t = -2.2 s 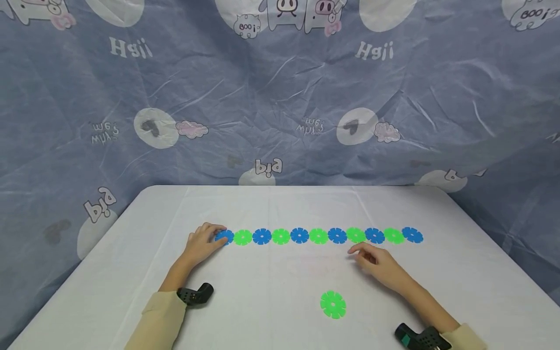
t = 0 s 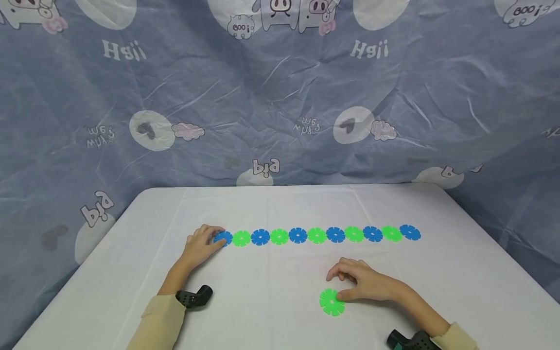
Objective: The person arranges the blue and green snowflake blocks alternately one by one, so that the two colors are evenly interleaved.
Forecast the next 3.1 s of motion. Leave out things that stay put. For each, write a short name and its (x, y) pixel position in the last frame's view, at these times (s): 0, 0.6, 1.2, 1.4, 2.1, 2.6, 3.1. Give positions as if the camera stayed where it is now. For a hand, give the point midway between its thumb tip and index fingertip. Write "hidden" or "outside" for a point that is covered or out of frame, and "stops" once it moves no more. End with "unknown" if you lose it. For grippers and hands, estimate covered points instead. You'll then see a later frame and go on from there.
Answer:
green snowflake block: (332, 301) (330, 298) (331, 296) (332, 295) (357, 259) (411, 227) (434, 231)
right hand: (339, 289) (339, 290) (338, 294) (339, 292) (363, 252) (422, 221) (445, 230)

